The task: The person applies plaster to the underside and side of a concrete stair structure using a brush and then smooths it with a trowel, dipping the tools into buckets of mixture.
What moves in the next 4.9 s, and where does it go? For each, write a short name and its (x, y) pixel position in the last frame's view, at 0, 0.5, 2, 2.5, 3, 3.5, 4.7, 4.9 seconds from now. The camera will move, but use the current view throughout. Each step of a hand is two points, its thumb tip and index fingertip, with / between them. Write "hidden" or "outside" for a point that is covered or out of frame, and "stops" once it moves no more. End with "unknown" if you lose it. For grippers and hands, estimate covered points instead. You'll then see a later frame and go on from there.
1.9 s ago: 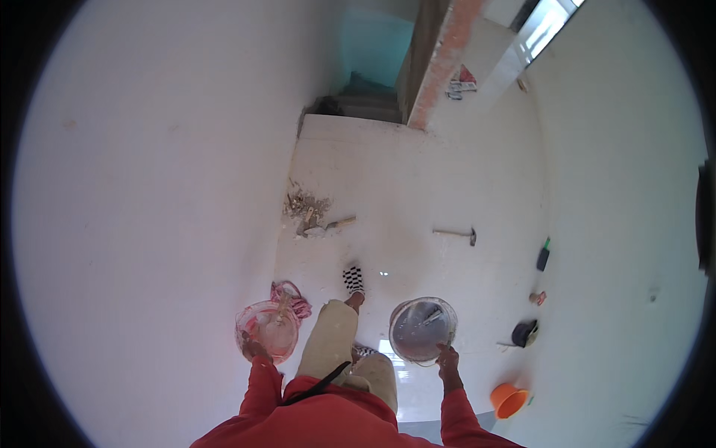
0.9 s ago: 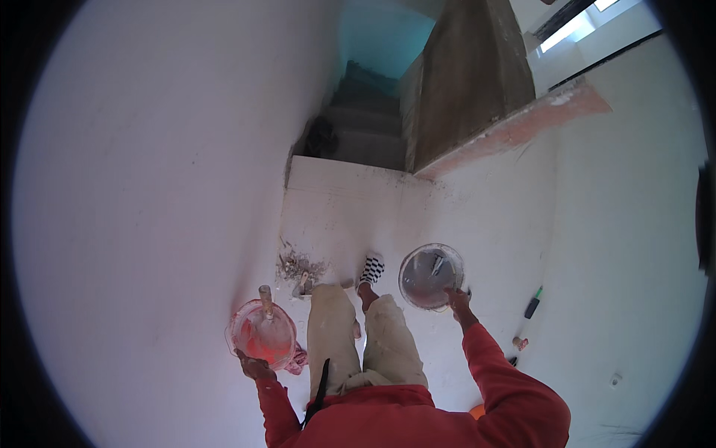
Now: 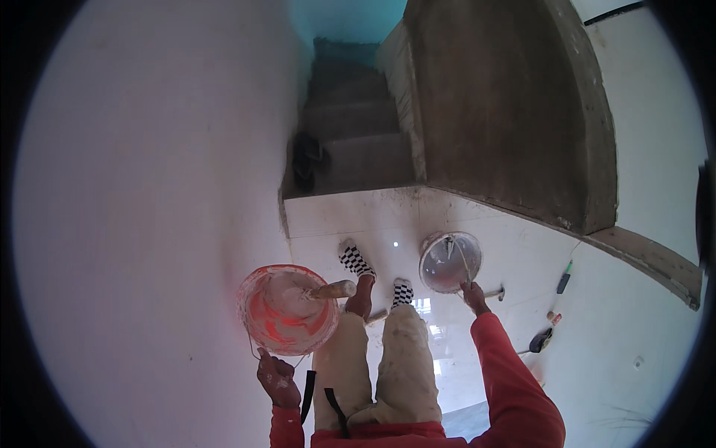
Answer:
orange plaster bucket: (288, 309) (285, 288) (314, 55) (318, 50) (368, 58) (400, 120) (348, 263) (348, 262)
gray-purple water bucket: (450, 262) (440, 252) stops
left hand: (262, 353)/(274, 372) (256, 318)/(271, 341) (298, 14)/(301, 24) (309, 4)/(303, 19) (370, 16)/(364, 35) (393, 109)/(389, 115) (359, 51)/(369, 47) (348, 44)/(352, 41)
right hand: (463, 281)/(466, 284) (476, 327)/(472, 327) (488, 143)/(495, 140) (441, 164)/(444, 160) (382, 73)/(368, 83) (422, 130)/(394, 110) (356, 286)/(348, 276) (353, 281)/(346, 269)

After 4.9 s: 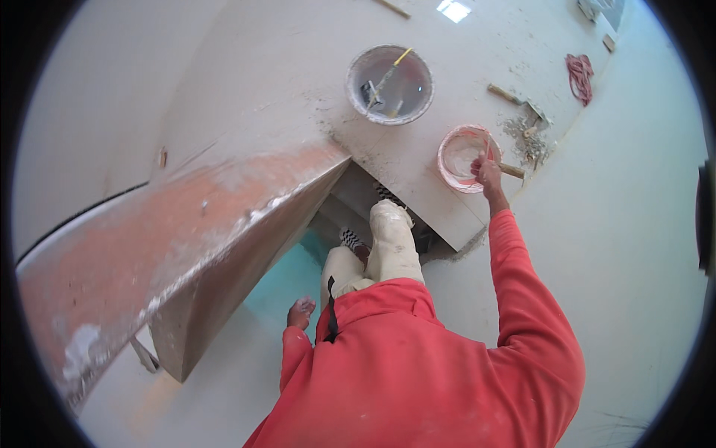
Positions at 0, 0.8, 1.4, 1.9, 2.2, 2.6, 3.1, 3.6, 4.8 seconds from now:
wide brush with orange-tipped handle: hidden hidden (404, 94) (408, 101) (404, 119) (359, 177) (283, 282) (256, 344) (218, 389)
left hand: (314, 303)/(308, 299) (326, 286)/(322, 283) (329, 288)/(329, 283) (341, 303)/(341, 299) (336, 298)/(338, 293) (340, 291)/(342, 289) (335, 289)/(333, 285) (271, 333)/(262, 343) (215, 383)/(215, 386)
right hand: (482, 151)/(475, 162) (393, 98)/(402, 94) (404, 99)/(407, 94) (407, 105)/(408, 102) (399, 118)/(397, 113) (425, 139)/(434, 114) (323, 294)/(320, 300) (276, 349)/(273, 348) (351, 229)/(352, 212)

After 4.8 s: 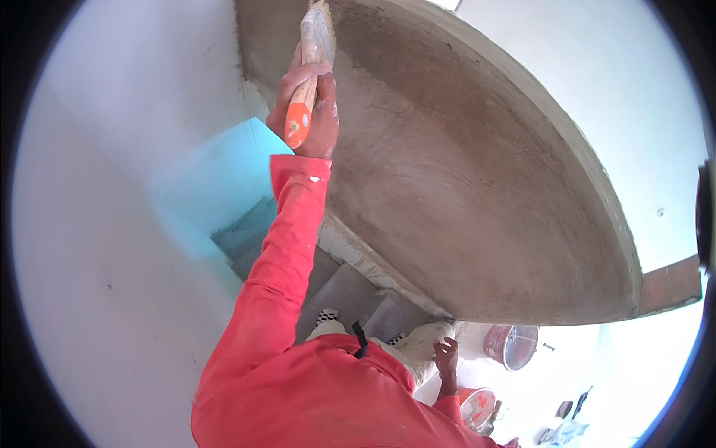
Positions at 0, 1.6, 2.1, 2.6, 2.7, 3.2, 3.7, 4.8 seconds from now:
wide brush with orange-tipped handle: (310, 65) (300, 162) (299, 39) (326, 162) (336, 117) (329, 220) (280, 105) (268, 126)
left hand: (336, 74)/(337, 69) (300, 160)/(292, 161) (299, 41)/(291, 36) (333, 160)/(323, 157) (345, 124)/(333, 119) (331, 214)/(324, 212) (281, 114)/(277, 110) (272, 135)/(259, 130)
right hand: (436, 343)/(447, 340) (442, 351)/(456, 346) (444, 338)/(458, 332) (454, 344)/(468, 339) (452, 340)/(466, 335) (451, 352)/(466, 348) (450, 349)/(464, 345) (448, 328)/(460, 321)

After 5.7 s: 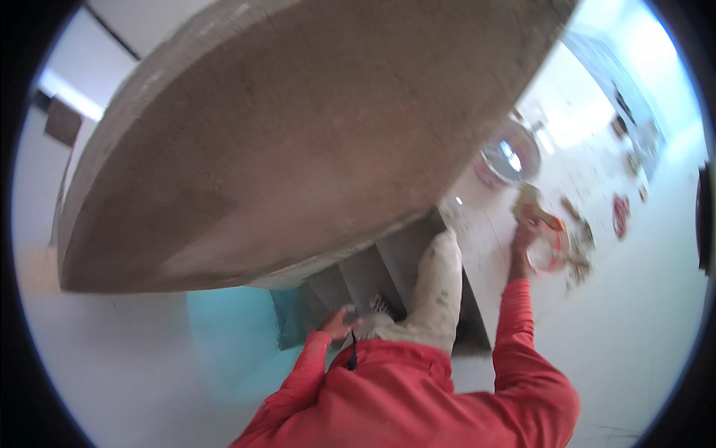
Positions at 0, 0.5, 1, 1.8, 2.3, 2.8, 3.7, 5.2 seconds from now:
wide brush with orange-tipped handle: (535, 212) (516, 160) (511, 158) (526, 162) (429, 278) (198, 283) (144, 294) (381, 216)
left hand: (362, 324)/(353, 310) (355, 344)/(357, 336) (360, 350)/(359, 343) (340, 353)/(336, 351) (355, 354)/(351, 348) (344, 344)/(347, 340) (365, 362)/(363, 361) (315, 354)/(317, 350)
right hand: (526, 205)/(526, 212) (510, 160)/(517, 155) (509, 163)/(508, 155) (521, 164)/(521, 153) (426, 276)/(419, 272) (211, 283)/(188, 289) (153, 296)/(143, 302) (391, 238)/(384, 233)

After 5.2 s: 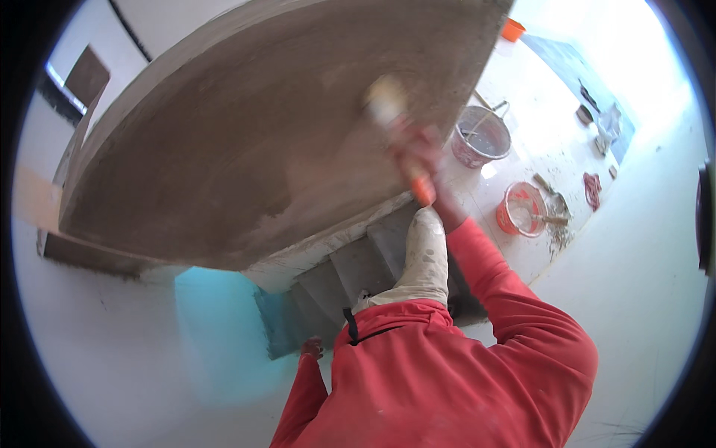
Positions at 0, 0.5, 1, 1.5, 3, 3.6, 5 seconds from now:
wide brush with orange-tipped handle: (401, 134) (470, 108) (482, 57) (463, 78) (497, 140) (506, 137) (331, 190)
left hand: (316, 339)/(318, 335) (298, 328)/(299, 321) (299, 299)/(296, 294) (301, 305)/(305, 296) (309, 327)/(310, 325) (319, 326)/(317, 323) (304, 325)/(306, 324)
right hand: (408, 152)/(403, 146) (461, 110)/(468, 107) (473, 70)/(479, 66) (470, 80)/(476, 77) (493, 143)/(495, 140) (509, 136)/(511, 135) (340, 206)/(343, 203)

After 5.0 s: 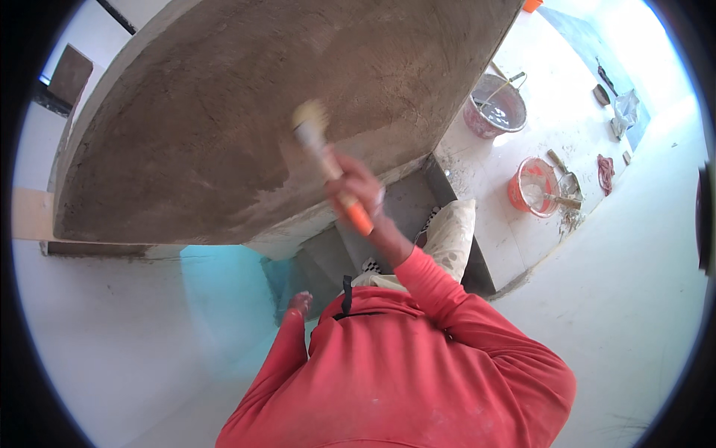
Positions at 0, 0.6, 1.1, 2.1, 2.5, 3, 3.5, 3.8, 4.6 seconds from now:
wide brush with orange-tipped handle: (330, 166) (277, 172) (420, 149) (430, 195) (393, 190) (436, 166) (384, 186) (476, 134) (426, 139)
left hand: (307, 297)/(310, 295) (314, 284)/(313, 278) (303, 318)/(304, 313) (290, 306)/(287, 302) (283, 315)/(281, 311) (289, 303)/(286, 300) (293, 298)/(291, 294) (297, 312)/(295, 308) (305, 318)/(301, 312)
right hand: (340, 183)/(344, 180) (304, 184)/(299, 182) (413, 156)/(414, 155) (426, 192)/(432, 194) (399, 192)/(395, 189) (439, 173)/(437, 170) (392, 184)/(386, 180) (481, 148)/(478, 142) (437, 157)/(438, 153)

